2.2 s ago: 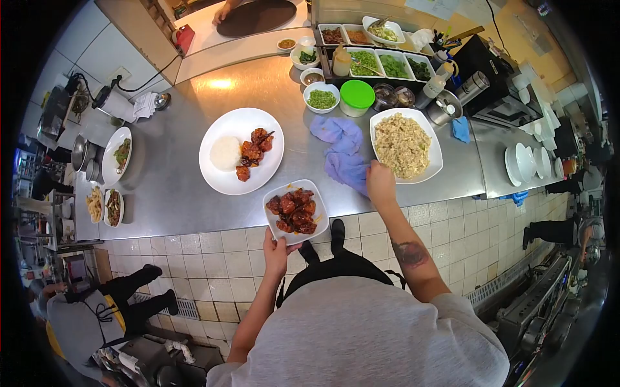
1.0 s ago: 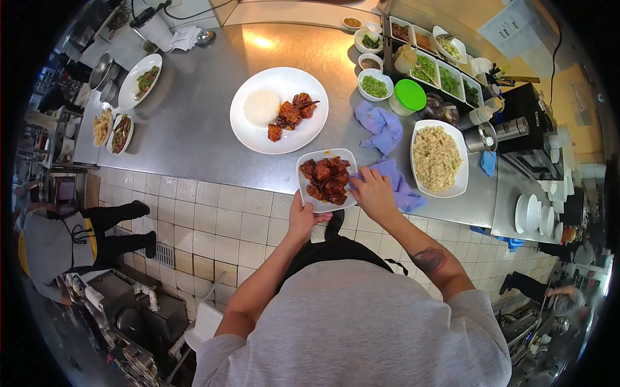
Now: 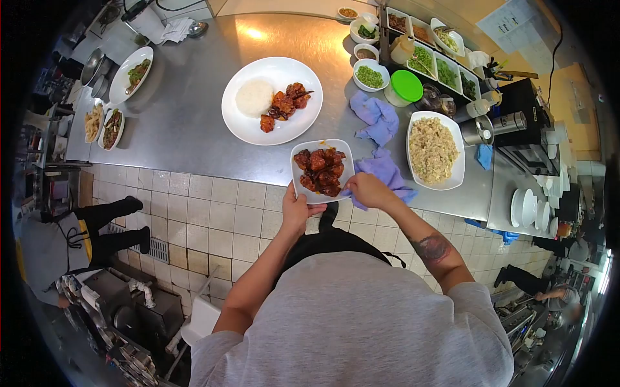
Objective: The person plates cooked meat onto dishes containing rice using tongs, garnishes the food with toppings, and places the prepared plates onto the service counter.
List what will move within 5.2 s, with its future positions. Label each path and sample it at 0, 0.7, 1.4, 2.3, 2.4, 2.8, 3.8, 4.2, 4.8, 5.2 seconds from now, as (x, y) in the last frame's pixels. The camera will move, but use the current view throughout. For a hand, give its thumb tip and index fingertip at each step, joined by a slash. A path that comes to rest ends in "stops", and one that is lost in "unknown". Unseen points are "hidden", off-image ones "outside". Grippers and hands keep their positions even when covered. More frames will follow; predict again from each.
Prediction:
square white bowl of glazed chicken: (322, 171) (320, 166) (322, 165) (328, 154) (328, 155) (329, 154) (330, 154) (330, 154) (330, 154) (340, 155)
purple cloth: (385, 177) (373, 169) (378, 171) (383, 172) (382, 172) (377, 170) (378, 163) (374, 155) (378, 157) (378, 163)
left hand: (302, 193)/(300, 178) (301, 191)/(298, 173) (305, 189)/(305, 174) (301, 170)/(302, 172) (309, 176)/(311, 175) (311, 179)/(312, 171) (311, 179)/(312, 170) (313, 183)/(312, 176) (317, 183)/(312, 170) (324, 184)/(319, 167)
right hand: (349, 186)/(349, 188) (387, 177)/(391, 178) (351, 192)/(351, 187) (384, 152)/(377, 145) (377, 152)/(370, 144) (366, 158)/(359, 153) (387, 173)/(391, 160) (383, 171)/(384, 167) (388, 175)/(391, 166) (449, 97)/(452, 86)

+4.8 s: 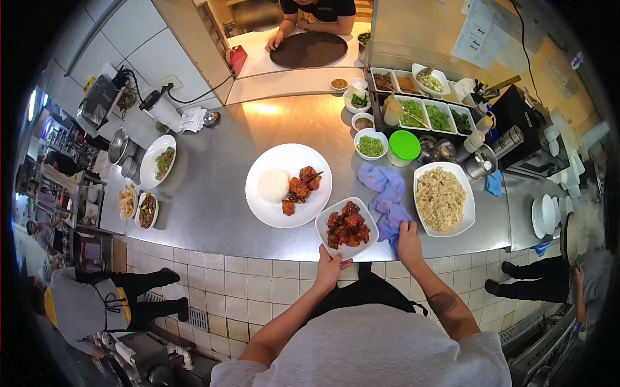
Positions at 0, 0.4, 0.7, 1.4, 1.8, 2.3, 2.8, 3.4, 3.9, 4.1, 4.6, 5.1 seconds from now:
square white bowl of glazed chicken: (347, 227) (355, 228) (356, 198) (357, 165) (356, 150) (364, 131) (369, 132) (371, 135) (366, 130) (347, 122) (315, 119) (313, 117)
small metal garnish spoon: hidden hidden hidden (407, 85) (408, 86) (413, 81) (385, 113) (393, 114) (401, 99) (413, 76) (406, 82) (408, 84)
left hand: (339, 255)/(333, 244) (344, 256)/(339, 242) (352, 230)/(342, 218) (350, 197)/(342, 184) (347, 179)/(340, 167) (355, 157)/(351, 148) (360, 158)/(354, 147) (361, 162)/(356, 152) (359, 157)/(354, 148) (344, 146)/(338, 140) (329, 133)/(313, 135) (338, 144)/(337, 146)
right hand: (402, 235)/(404, 226) (439, 149)/(440, 136) (419, 92)/(418, 92) (412, 90)/(412, 93) (413, 89)/(414, 90) (420, 86)/(422, 92) (401, 121)/(400, 117) (413, 124)/(409, 115) (406, 104)/(403, 106) (423, 84)/(425, 85) (410, 88)/(412, 91) (415, 88)/(418, 93)

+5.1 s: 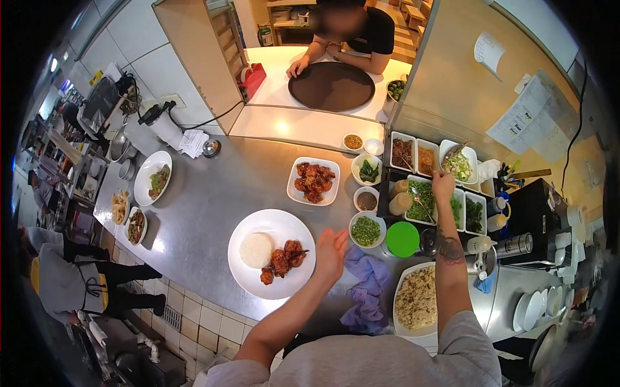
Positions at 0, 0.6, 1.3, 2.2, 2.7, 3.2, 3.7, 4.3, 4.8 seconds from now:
square white bowl of glazed chicken: (313, 181) (313, 181) (313, 181) (313, 181) (313, 181) (313, 181) (316, 157) (315, 140) (315, 140)
round plate of rice and glazed chicken: (271, 253) (271, 253) (271, 253) (271, 253) (273, 254) (248, 187) (258, 131) (263, 118) (263, 118)
small metal garnish spoon: (429, 163) (414, 175) (279, 266) (294, 257) (435, 168) hidden hidden hidden hidden
round plate of rice, beef and green peppers: (153, 178) (153, 178) (153, 178) (153, 178) (153, 178) (153, 178) (153, 178) (153, 178) (167, 185)
left hand: (329, 231)/(330, 228) (323, 314)/(329, 310) (298, 322)/(304, 317) (273, 305)/(269, 299) (272, 293)/(278, 287) (235, 222)/(239, 216) (247, 149)/(253, 149) (171, 182)/(172, 185) (174, 204)/(178, 202)
right hand: (435, 170)/(437, 175) (421, 182)/(417, 184) (294, 266)/(295, 264) (314, 263)/(313, 259) (438, 171)/(440, 172) (342, 220)/(341, 214) (327, 174)/(325, 170) (299, 205)/(299, 201) (315, 304)/(314, 299)

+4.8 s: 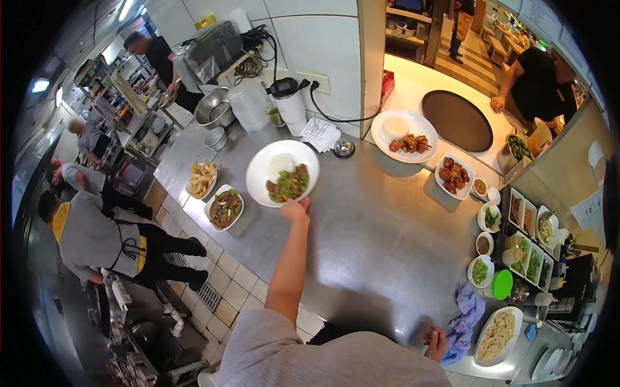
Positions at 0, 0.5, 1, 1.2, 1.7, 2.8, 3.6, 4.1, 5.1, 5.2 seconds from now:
purple cloth: (470, 305) (470, 305) (470, 305) (471, 304) (487, 309) (460, 301) (460, 317) (470, 305) stops
round plate of rice, beef and green peppers: (283, 173) (375, 271) (411, 303) (412, 303) (411, 302) (410, 302) (415, 297) (417, 290) stops
round plate of rice and reddish stir-fry: hidden hidden hidden hidden (255, 174) (255, 174) (255, 174) (255, 174) (280, 194) (282, 197)
left hand: (288, 197)/(291, 195) (348, 300)/(350, 291) (370, 321)/(368, 309) (380, 339)/(378, 330) (405, 337)/(412, 338) (406, 338)/(413, 337) (401, 332)/(402, 342) (272, 199)/(273, 201) (309, 221)/(308, 218) (310, 224)/(310, 220)
right hand: (436, 332)/(433, 327) (461, 353)/(461, 351) (487, 308)/(488, 308) (490, 306)/(492, 306) (499, 318)/(502, 316) (438, 313)/(433, 311) (469, 315)/(465, 311) (449, 308)/(448, 308) (448, 312)/(444, 314) (448, 312)/(444, 314)

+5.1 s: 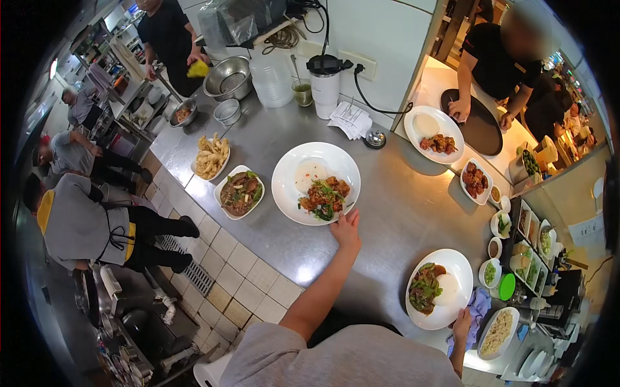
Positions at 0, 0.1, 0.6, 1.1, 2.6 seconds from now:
left hand: (341, 213)/(337, 210) (342, 217)/(340, 213) (345, 271)/(351, 267) (380, 311)/(384, 309) (390, 295)/(389, 293)
right hand: (462, 309)/(458, 311) (462, 309)/(458, 311) (468, 310)/(461, 314) (482, 311)/(477, 311) (509, 226)/(502, 227)

